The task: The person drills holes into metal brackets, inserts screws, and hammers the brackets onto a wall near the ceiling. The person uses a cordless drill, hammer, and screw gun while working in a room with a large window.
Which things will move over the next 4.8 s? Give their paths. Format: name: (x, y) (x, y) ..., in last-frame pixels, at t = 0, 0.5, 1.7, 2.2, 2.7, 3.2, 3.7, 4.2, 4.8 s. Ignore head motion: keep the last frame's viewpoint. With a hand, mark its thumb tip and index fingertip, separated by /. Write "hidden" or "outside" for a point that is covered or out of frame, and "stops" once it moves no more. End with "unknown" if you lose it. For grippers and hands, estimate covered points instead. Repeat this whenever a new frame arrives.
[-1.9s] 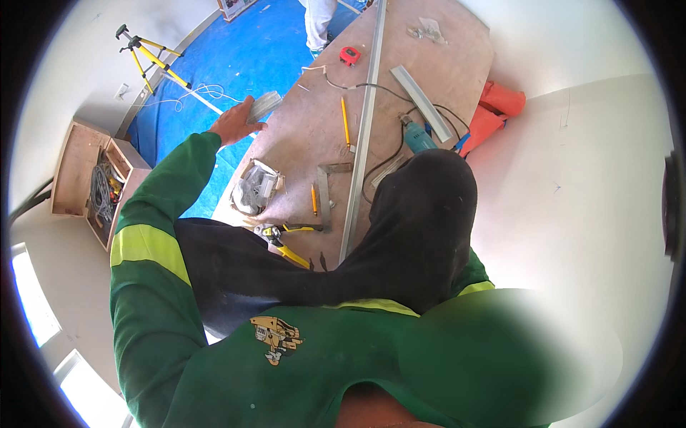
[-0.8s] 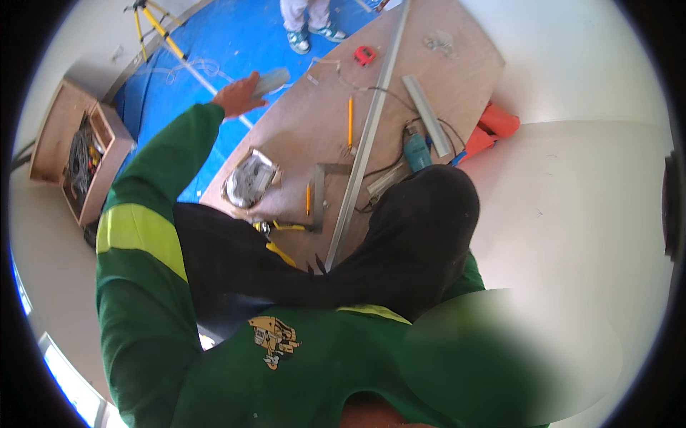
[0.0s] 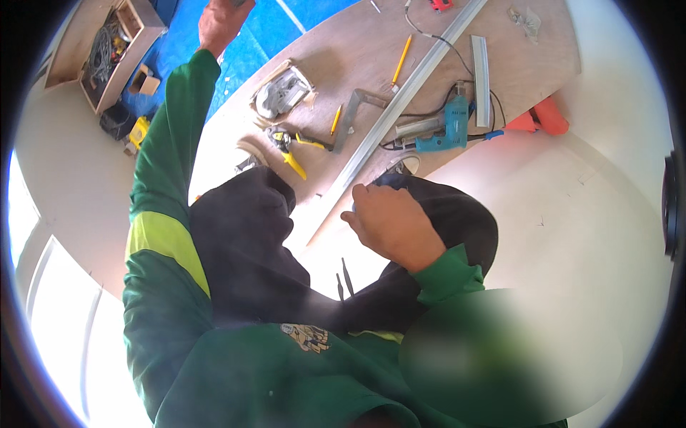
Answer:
short metal channel piece: (238, 3) (169, 208) (285, 356) (296, 348) (288, 283) (264, 223) (270, 220) (266, 239) outside
black hand riveter with blue grips: hidden (224, 239) (224, 239) (224, 239) (224, 239) (224, 239) (222, 244) (190, 291) outside
left hand: (250, 2)/outside (182, 219)/(160, 212) (263, 350)/(270, 337) (272, 342)/(278, 329) (268, 278)/(274, 272) (257, 231)/(273, 224) (268, 231)/(280, 229) (260, 247)/(268, 241) outside
right hand: (349, 217)/(366, 205) (349, 255)/(361, 245) (134, 232)/(150, 215) (102, 223)/(105, 204) (178, 286)/(176, 282) (217, 220)/(222, 219) (217, 231)/(215, 227) (179, 278)/(175, 271) (168, 425)/(178, 426)

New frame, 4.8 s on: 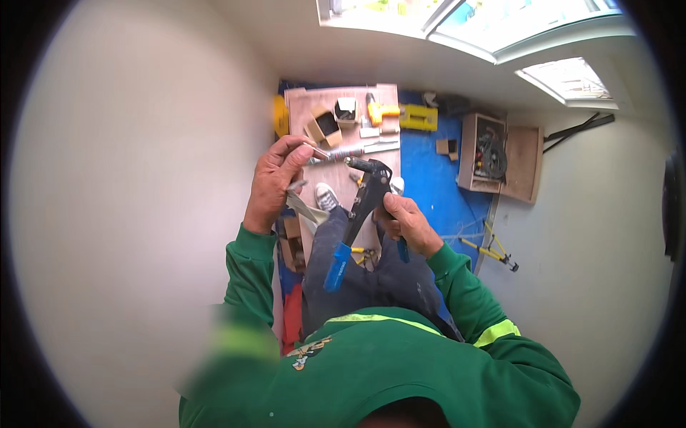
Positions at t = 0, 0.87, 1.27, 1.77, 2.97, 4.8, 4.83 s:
short metal channel piece: (303, 209) (336, 318) (347, 257) (175, 228) hidden hidden hidden
black hand riveter with blue grips: (371, 193) (403, 217) (436, 179) (571, 92) hidden hidden hidden
small blind rivet: (318, 151) (368, 228) (414, 114) outside hidden hidden hidden
left hand: (305, 149)/(311, 148) (331, 239)/(343, 200) (399, 148)/(405, 109) (78, 88)/(143, 49) unknown
right hand: (388, 194)/(380, 219) (432, 218)/(402, 240) (454, 189)/(418, 218) (551, 144)/(526, 132) unknown

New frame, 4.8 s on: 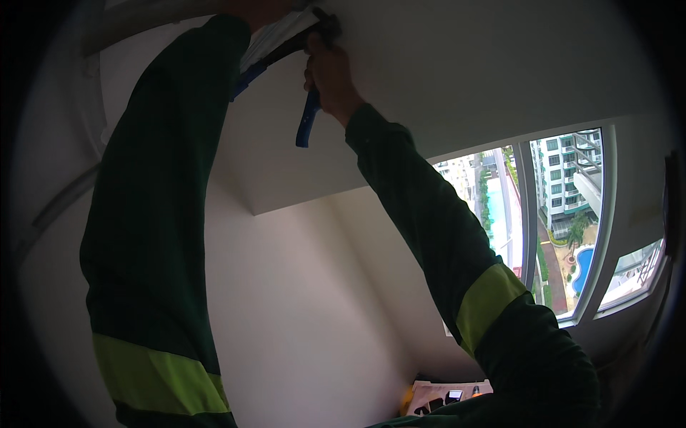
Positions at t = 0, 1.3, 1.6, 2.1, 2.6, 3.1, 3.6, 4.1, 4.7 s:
short metal channel piece: (161, 17) (172, 14) (168, 3) (164, 1) (158, 3) (138, 0) hidden hidden (115, 21)
black hand riveter with blue grips: (309, 35) (306, 32) (303, 32) (306, 33) (306, 29) (302, 30) (294, 29) (291, 26) (284, 29)
left hand: outside outside outside outside outside outside outside outside (271, 18)/(280, 0)
right hand: (313, 34)/(304, 52) (313, 28)/(302, 53) (305, 34)/(302, 45) (308, 50)/(309, 49) (300, 45)/(305, 41) (305, 30)/(298, 37) (305, 13)/(284, 15) (299, 4)/(290, 6) (301, 0)/(294, 6)

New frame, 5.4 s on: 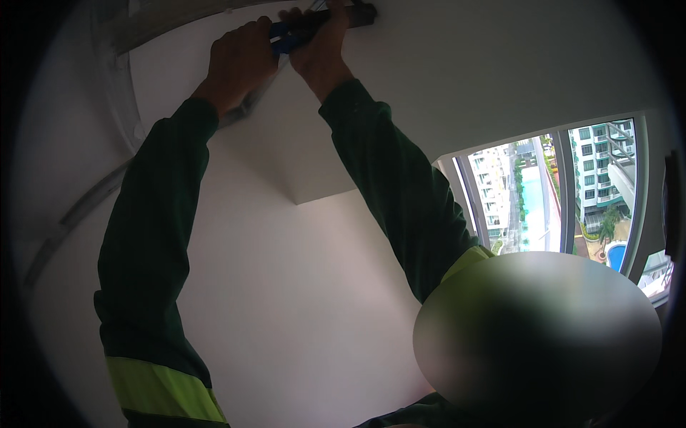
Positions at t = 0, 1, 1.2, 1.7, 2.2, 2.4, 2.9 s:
black hand riveter with blue grips: (325, 21) (328, 22) (343, 20) (336, 23) (340, 21) (343, 21) (348, 21)
left hand: (274, 49)/(263, 29) (266, 47)/(275, 36) (269, 55)/(279, 37) (284, 86)/(273, 46) (276, 35)/(269, 34) (304, 54)/(278, 46) (286, 62)/(284, 38)
right hand: outside/(308, 6) (309, 8)/(299, 24) (324, 20)/(315, 46) (326, 9)/(312, 19) (327, 13)/(315, 27) (338, 10)/(317, 25) (339, 21)/(325, 39)

